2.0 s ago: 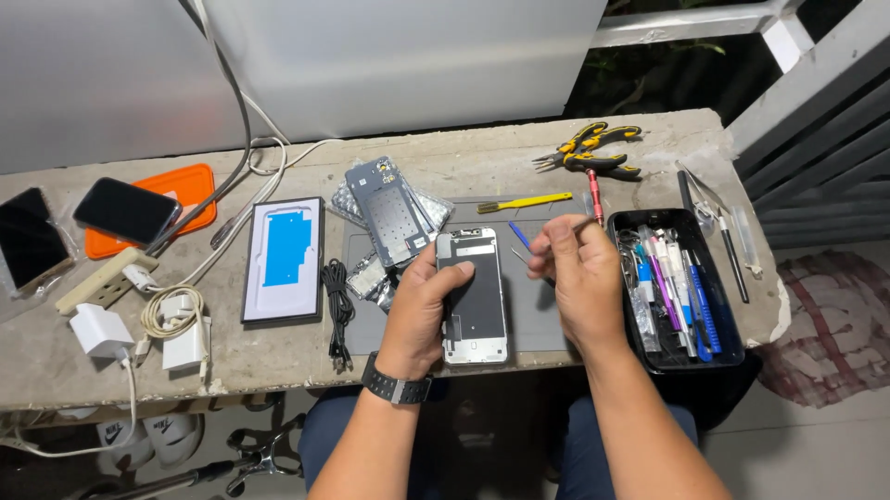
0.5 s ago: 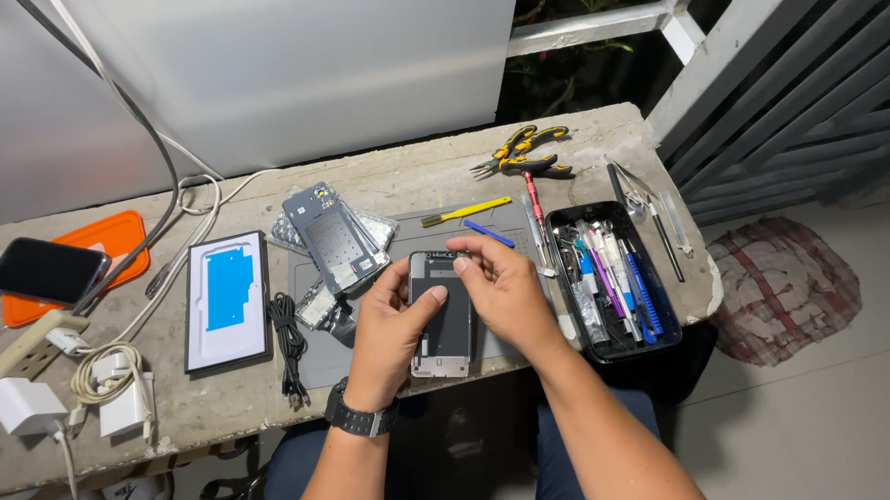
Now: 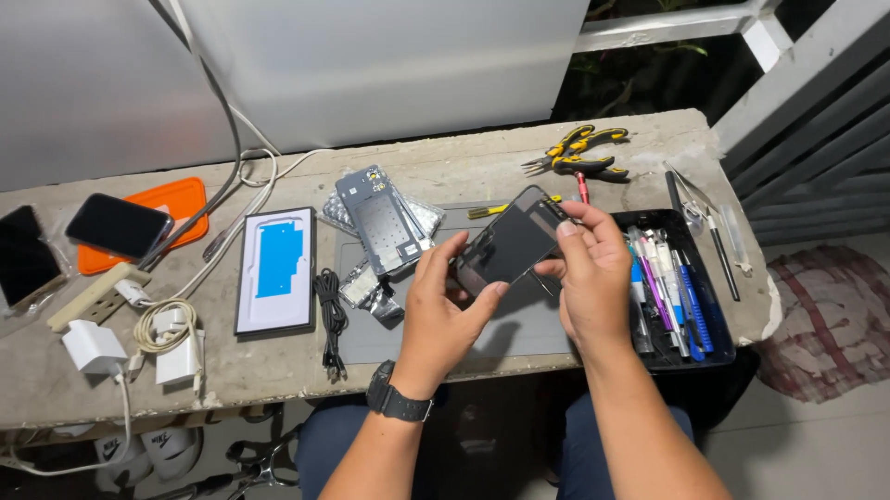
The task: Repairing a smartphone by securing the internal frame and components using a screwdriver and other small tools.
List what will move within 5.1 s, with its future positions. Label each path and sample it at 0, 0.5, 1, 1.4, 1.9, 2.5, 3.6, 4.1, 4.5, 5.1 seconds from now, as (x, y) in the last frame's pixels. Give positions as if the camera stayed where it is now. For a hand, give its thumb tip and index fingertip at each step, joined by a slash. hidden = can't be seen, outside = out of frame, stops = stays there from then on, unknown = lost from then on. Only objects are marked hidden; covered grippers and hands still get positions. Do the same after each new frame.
smartphone screen assembly: (509, 244) (499, 233) (497, 235) (498, 236) (505, 242) (506, 243) (495, 235) (500, 235) (513, 246) (493, 267)
left hand: (502, 286)/(462, 235) (458, 274)/(436, 233) (454, 272)/(433, 233) (452, 268)/(434, 232) (451, 257)/(450, 244) (450, 257)/(450, 244) (453, 266)/(435, 232) (460, 268)/(440, 229) (456, 269)/(461, 239) (488, 283)/(462, 232)
right hand: (568, 226)/(566, 209) (571, 234)/(565, 207) (564, 231)/(558, 201) (566, 228)/(560, 202) (567, 224)/(562, 210) (567, 224)/(562, 213) (564, 231)/(560, 211) (569, 230)/(565, 211) (577, 227)/(574, 208) (537, 235)/(540, 211)

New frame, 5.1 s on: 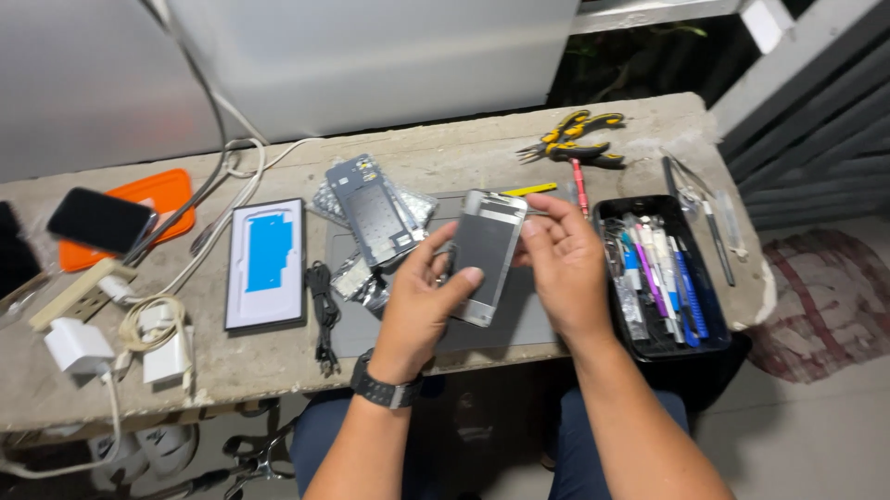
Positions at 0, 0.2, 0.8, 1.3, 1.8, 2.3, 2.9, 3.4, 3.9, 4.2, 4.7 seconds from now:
smartphone screen assembly: (485, 257) (443, 232) (407, 240) (416, 240) (443, 250) (451, 247) (453, 248) (454, 251) (456, 248) (461, 249) (487, 246)
red precision screwdriver: (580, 187) (580, 187) (580, 187) (580, 187) (580, 187) (580, 187) (580, 187) (580, 187) (575, 171) (572, 162) (563, 152)
left hand: (480, 273)/(453, 222) (441, 246)/(444, 214) (378, 238)/(434, 214) (390, 243)/(442, 217) (438, 242)/(462, 229) (443, 236)/(466, 236) (444, 235)/(471, 248) (451, 241)/(464, 237) (448, 250)/(466, 230) (460, 258)/(464, 227) (477, 266)/(477, 258)
right hand: (529, 223)/(532, 198) (518, 234)/(513, 218) (573, 221)/(563, 211) (520, 255)/(510, 239) (513, 237)/(513, 226) (466, 266)/(458, 247) (467, 266)/(461, 249) (533, 227)/(524, 219) (594, 186)/(583, 185) (573, 177)/(582, 181) (565, 170)/(558, 167)

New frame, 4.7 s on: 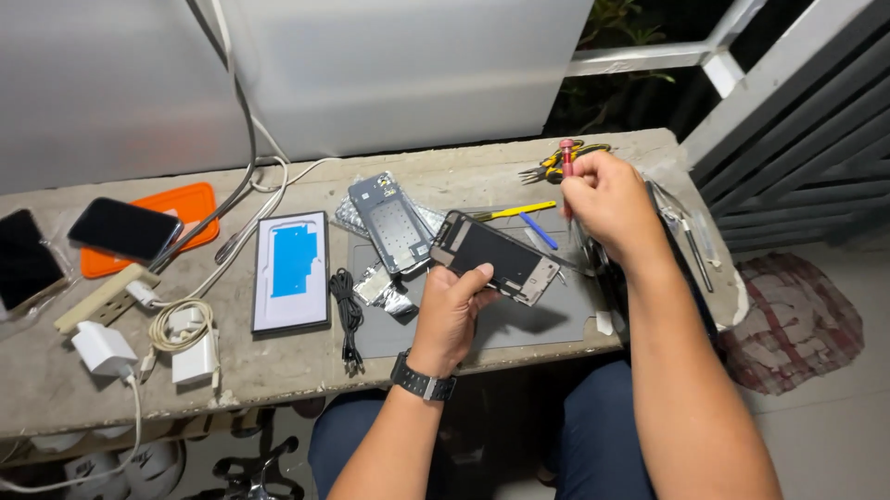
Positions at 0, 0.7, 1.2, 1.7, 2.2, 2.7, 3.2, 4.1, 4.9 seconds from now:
smartphone screen assembly: (495, 258) (500, 248) (505, 278) (498, 274) (506, 281) stops
red precision screwdriver: (567, 174) (564, 239) (538, 263) (570, 218) (557, 224) (554, 225) (552, 231) stops
left hand: (486, 276)/(485, 269) (437, 243)/(450, 234) (490, 278)/(495, 265) (499, 278)/(496, 259) (520, 275)/(506, 274) stops
right hand: (570, 189)/(562, 186) (547, 250)/(546, 252) (529, 280)/(519, 262) (553, 233)/(560, 218) (538, 241)/(541, 225) (536, 242)/(538, 226) (533, 248)/(536, 230) (524, 256)/(543, 247) (538, 250)/(530, 212)

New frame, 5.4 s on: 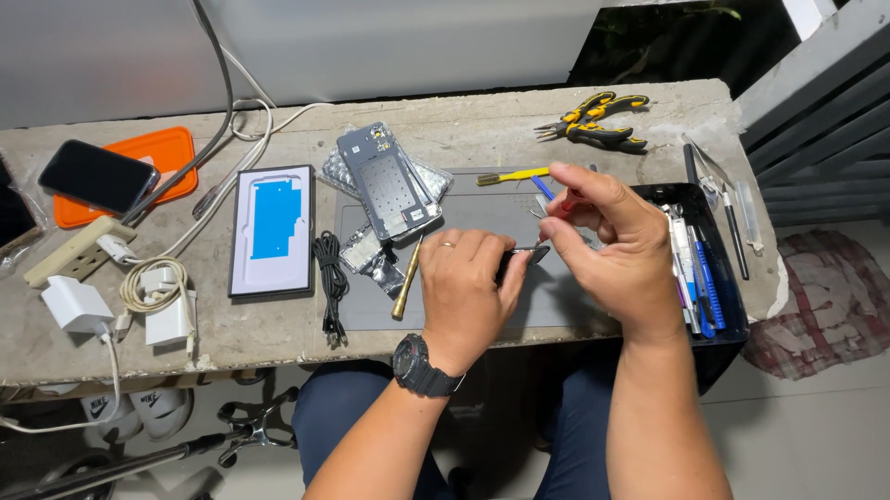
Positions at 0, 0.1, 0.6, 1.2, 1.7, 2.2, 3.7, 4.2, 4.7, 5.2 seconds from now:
smartphone screen assembly: (508, 257) (507, 258) (507, 257) (506, 258) (506, 258) (507, 257) (508, 282) (510, 283) (509, 283) (512, 264)
red precision screwdriver: (563, 208) (565, 211) (563, 208) (561, 207) (561, 210) (558, 204) (561, 159) (570, 155) (577, 154) (610, 154)
left hand: (528, 251)/(509, 249) (527, 251)/(509, 250) (526, 253)/(510, 251) (523, 254)/(510, 251) (523, 253)/(510, 250) (524, 253)/(511, 250) (521, 310)/(511, 301) (524, 312)/(512, 301) (523, 309)/(511, 300) (505, 270)/(505, 266)
right hand: (545, 224)/(555, 170) (556, 226)/(559, 171) (534, 225)/(534, 201) (528, 233)/(535, 214) (536, 238)/(533, 212) (536, 238)/(531, 215) (535, 177)/(537, 167) (545, 168)/(546, 162) (549, 170)/(553, 164) (572, 165)/(581, 155)

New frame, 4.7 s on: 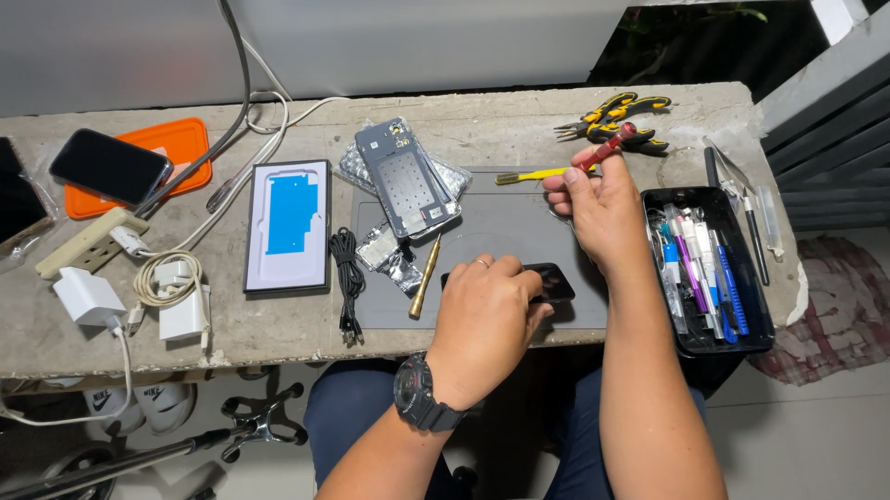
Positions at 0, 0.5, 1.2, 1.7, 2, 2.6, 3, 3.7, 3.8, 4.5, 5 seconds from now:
smartphone screen assembly: (528, 283) (534, 264) (487, 237) (524, 248) (515, 262) (524, 266) (526, 264) stops
red precision screwdriver: (599, 154) (638, 154) (504, 248) (557, 231) (545, 237) (567, 208) (557, 210) (546, 217) (543, 218) (536, 213) (547, 209)
left hand: (542, 310)/(530, 300) (527, 270)/(527, 266) (477, 232)/(462, 240) (517, 242)/(460, 216) (512, 266)/(506, 256) (518, 276)/(514, 263) (522, 272)/(511, 265) (521, 267)/(513, 262) (519, 266)/(514, 260) stops
right hand: (570, 170)/(574, 163) (599, 165)/(607, 155) (486, 288)/(492, 245) (553, 253)/(554, 250) (545, 259)/(532, 245) (552, 231)/(553, 187) (545, 233)/(546, 170) (526, 239)/(531, 185) (525, 240)/(527, 188) (517, 229)/(521, 171) (529, 242)/(517, 215)

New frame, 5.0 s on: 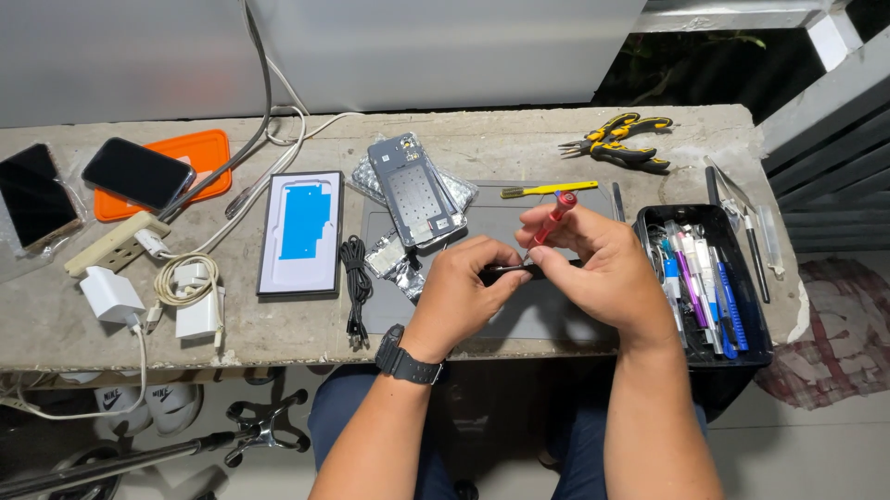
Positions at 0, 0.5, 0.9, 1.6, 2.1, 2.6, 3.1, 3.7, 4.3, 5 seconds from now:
smartphone screen assembly: (528, 269) (527, 269) (525, 270) (528, 269) (529, 269) (533, 271) (537, 304) stops
red precision screwdriver: (551, 221) (548, 218) (543, 221) (546, 227) (538, 221) (562, 208) (573, 191) (579, 166) (595, 165) (538, 188)
left hand: (523, 273)/(520, 265) (525, 271)/(520, 263) (524, 273)/(521, 262) (523, 271)/(520, 263) (521, 271)/(520, 265) (521, 273)/(518, 265) (514, 337)/(514, 315) stops
right hand: (533, 252)/(522, 226) (521, 250)/(527, 224) (517, 254)/(518, 236) (522, 258)/(520, 228) (517, 260)/(514, 228) (533, 243)/(534, 211) (541, 213)/(546, 199) (550, 181)/(556, 175) (570, 178)/(578, 173) (538, 203)/(539, 206)

